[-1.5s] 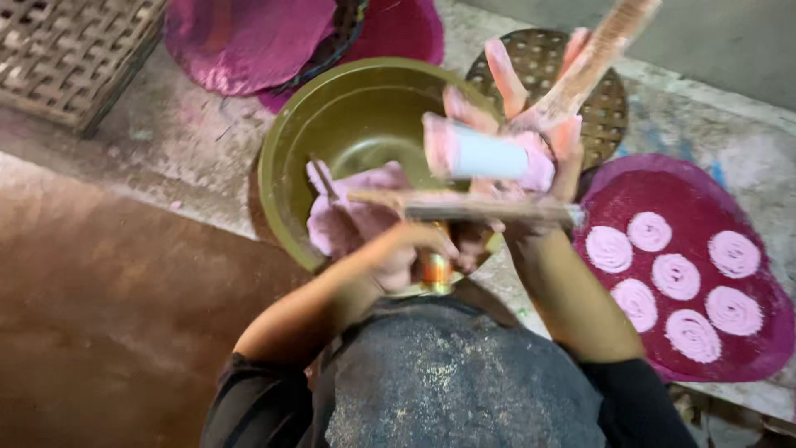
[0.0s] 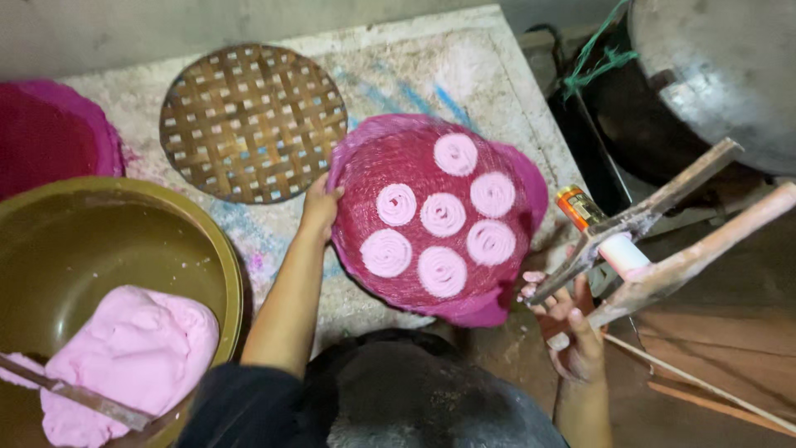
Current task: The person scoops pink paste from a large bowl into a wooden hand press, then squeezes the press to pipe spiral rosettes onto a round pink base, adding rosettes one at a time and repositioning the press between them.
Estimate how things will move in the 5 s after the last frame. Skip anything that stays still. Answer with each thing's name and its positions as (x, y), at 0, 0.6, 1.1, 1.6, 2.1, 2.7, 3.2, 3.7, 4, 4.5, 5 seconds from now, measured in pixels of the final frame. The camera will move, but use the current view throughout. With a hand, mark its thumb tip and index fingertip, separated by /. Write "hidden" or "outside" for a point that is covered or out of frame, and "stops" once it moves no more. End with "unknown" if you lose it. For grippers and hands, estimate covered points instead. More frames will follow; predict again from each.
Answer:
wooden hand press with brass nozzle: (628, 255) (580, 232) (584, 214) (440, 238) (419, 184) (444, 173) (444, 170) (447, 169) (412, 173) (446, 157) (454, 151)
small pink paste rosette: (396, 204) (416, 242) (143, 346) (133, 396) stops
left hand: (353, 172)/(354, 154) (415, 268)/(415, 206) (136, 335)/(140, 309) (336, 138)/(399, 120) (320, 90)/(336, 102) (323, 99)/(349, 107) (327, 94)/(355, 102) (335, 93)/(362, 101) (297, 85)/(329, 97) (340, 62)/(376, 60) (412, 169)/(418, 150)
right hand: (575, 313)/(573, 264) (542, 292)/(533, 241) (553, 270)/(539, 230) (489, 245)/(457, 282) (463, 197)/(458, 237) (496, 187)/(486, 231) (492, 180)/(492, 233) (497, 179)/(501, 233) (458, 188)/(464, 239) (490, 178)/(492, 220) (486, 172)/(483, 207)

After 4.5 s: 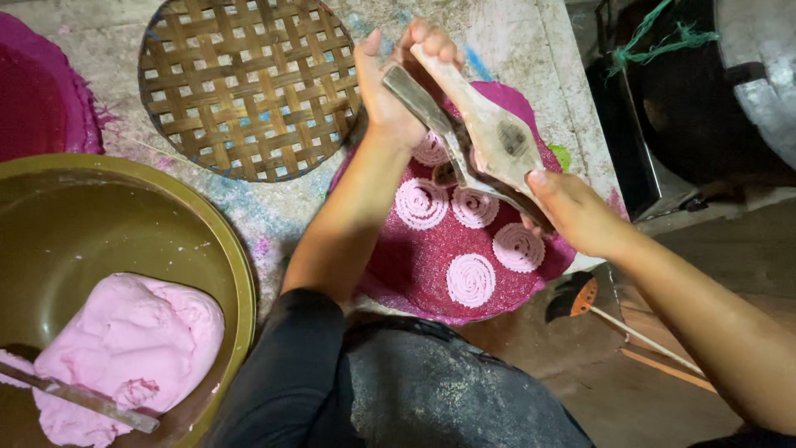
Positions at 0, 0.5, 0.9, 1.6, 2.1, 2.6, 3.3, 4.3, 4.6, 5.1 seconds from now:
wooden hand press with brass nozzle: (493, 149) (494, 135) (524, 158) (457, 240) (441, 246) (431, 248) (463, 248) (433, 212) (436, 207) (415, 209)
left hand: (377, 20)/(425, 23) (445, 154)/(453, 131) (403, 181)/(407, 174) (333, 142)/(368, 171) (309, 152)/(347, 180) (289, 157)/(328, 184) (330, 162)/(361, 185) (301, 113)/(334, 139) (303, 103)/(331, 131) (358, 212)/(351, 192)
right hand: (537, 174)/(528, 217) (531, 166)/(517, 200) (568, 200)/(519, 203) (504, 256)/(509, 299) (495, 263)/(497, 301) (484, 268)/(490, 305) (514, 264)/(526, 306) (482, 234)/(474, 245) (483, 225)/(482, 248) (461, 235)/(450, 249)

